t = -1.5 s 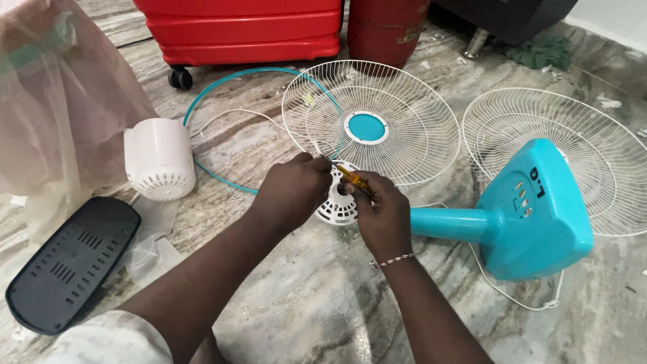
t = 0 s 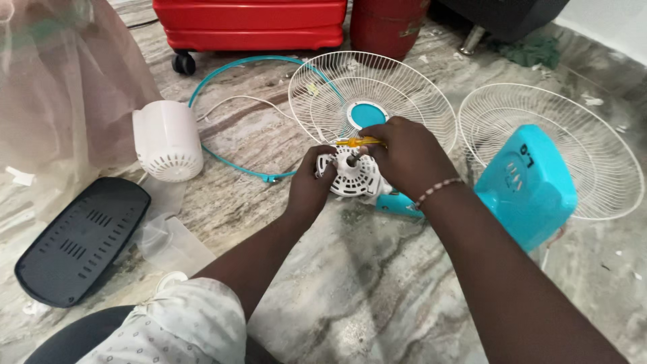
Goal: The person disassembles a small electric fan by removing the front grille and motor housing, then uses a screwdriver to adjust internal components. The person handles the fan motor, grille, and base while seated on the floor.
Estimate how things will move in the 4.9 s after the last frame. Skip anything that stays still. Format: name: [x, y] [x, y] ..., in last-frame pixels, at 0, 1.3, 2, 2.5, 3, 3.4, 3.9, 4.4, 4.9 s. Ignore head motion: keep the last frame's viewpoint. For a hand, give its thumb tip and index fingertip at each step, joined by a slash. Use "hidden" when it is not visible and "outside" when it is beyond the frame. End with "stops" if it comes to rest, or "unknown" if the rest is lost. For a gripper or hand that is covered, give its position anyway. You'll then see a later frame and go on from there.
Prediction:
turquoise fan base with neck: [524, 190] [523, 192] [531, 187] [539, 190] stops
right hand: [372, 149]/[365, 137] [366, 147]/[356, 143] [354, 150]/[355, 132] [349, 163]/[355, 146] [351, 150]/[359, 143] [352, 136]/[367, 128] [349, 139]/[359, 136] [350, 136]/[355, 130] [353, 136]/[366, 128]

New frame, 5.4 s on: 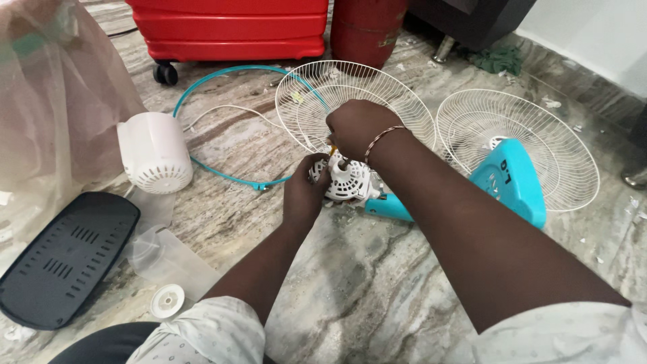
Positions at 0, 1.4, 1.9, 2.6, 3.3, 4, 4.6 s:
right hand: [335, 142]/[340, 137] [327, 139]/[338, 131] [352, 139]/[346, 131] [340, 136]/[345, 133] [337, 134]/[345, 127] [329, 134]/[336, 127] [335, 145]/[338, 134]

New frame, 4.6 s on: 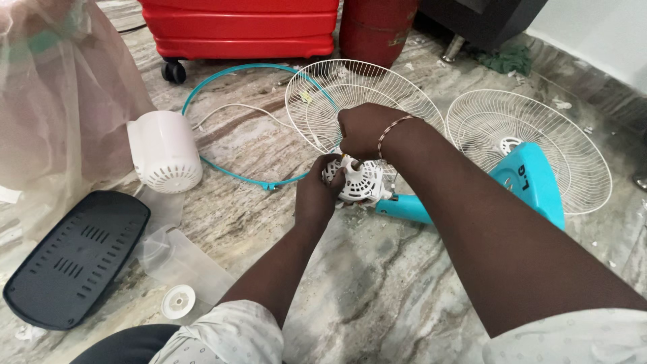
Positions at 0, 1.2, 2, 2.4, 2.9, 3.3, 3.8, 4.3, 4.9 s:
yellow-handled screwdriver: [344, 155] [346, 151] [388, 129] [372, 144] [372, 144] [369, 147] [407, 145] [443, 119] [414, 138]
fan motor with white slotted cover: [356, 179] [357, 178] [351, 175] [350, 177] [350, 176] [348, 179] [380, 181] [400, 158] [385, 175]
turquoise fan base with neck: [526, 188] [526, 188] [515, 207] [516, 212] [515, 208] [514, 211] [547, 214] [557, 225] [554, 219]
left hand: [344, 171]/[337, 159] [345, 172]/[338, 159] [344, 173]/[333, 151] [284, 159]/[286, 161] [285, 209]/[290, 206] [289, 213]/[293, 211] [281, 193]/[283, 188] [300, 190]/[304, 186] [342, 174]/[342, 165]
right hand: [347, 147]/[349, 136] [347, 142]/[354, 139] [363, 154]/[366, 134] [367, 165]/[363, 157] [365, 163]/[362, 155] [365, 166]/[363, 159] [403, 163]/[400, 158] [440, 138]/[437, 133] [414, 161]/[410, 158]

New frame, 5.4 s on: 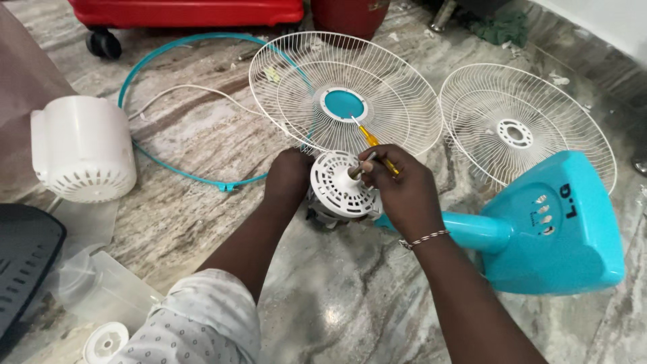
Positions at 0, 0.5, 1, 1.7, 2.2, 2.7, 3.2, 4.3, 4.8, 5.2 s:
yellow-handled screwdriver: [372, 141] [359, 151] [372, 145] [387, 171] [370, 172] [362, 178] [359, 176] [353, 174] [358, 175] [359, 173]
fan motor with white slotted cover: [343, 186] [334, 191] [347, 200] [343, 203] [336, 208] stops
turquoise fan base with neck: [549, 226] [535, 229] [543, 229] [546, 240] [541, 254] [542, 253] [544, 252] [541, 249] stops
left hand: [313, 167]/[314, 167] [328, 141]/[326, 135] [361, 167]/[360, 160] [346, 196]/[347, 178] [341, 213]/[342, 196] [343, 212]/[344, 196] [345, 210]/[345, 196] [344, 207]/[343, 192] stops
right hand: [366, 166]/[362, 159] [356, 178]/[349, 164] [374, 159]/[367, 160] [373, 186]/[370, 171] [374, 189]/[364, 183] [356, 205]/[355, 195] [352, 212]/[355, 202] [352, 212]/[358, 204] [349, 209]/[354, 205] [345, 206]/[357, 199]

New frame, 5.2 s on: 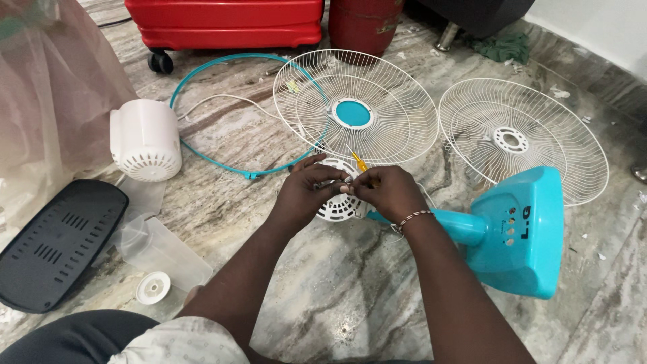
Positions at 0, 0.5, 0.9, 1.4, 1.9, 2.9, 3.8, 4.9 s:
turquoise fan base with neck: [516, 232] [517, 230] [515, 229] [516, 229] [516, 228] [514, 220] [510, 203] [511, 204]

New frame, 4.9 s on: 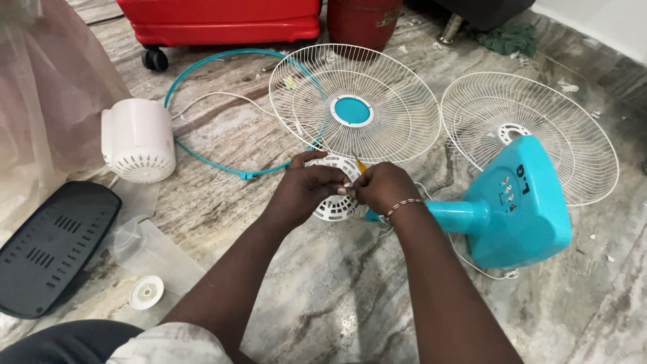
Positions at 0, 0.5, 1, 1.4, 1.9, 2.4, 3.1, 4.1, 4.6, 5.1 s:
yellow-handled screwdriver: [362, 167] [362, 160] [365, 160] [362, 162] [363, 161] [362, 166] [360, 169] [367, 170] [377, 153] [358, 165]
left hand: [344, 194]/[345, 182] [341, 181]/[344, 170] [344, 174]/[345, 162] [343, 174]/[345, 160] [344, 178]/[344, 164] [339, 182]/[341, 170] [338, 196]/[342, 182] stops
right hand: [354, 197]/[357, 192] [353, 184]/[359, 182] [346, 183]/[355, 182] [354, 184]/[354, 183] [356, 189]/[359, 184] [346, 184]/[354, 184] [351, 199]/[355, 191] [354, 202]/[357, 191] [360, 178]/[363, 173] [347, 193]/[353, 187]

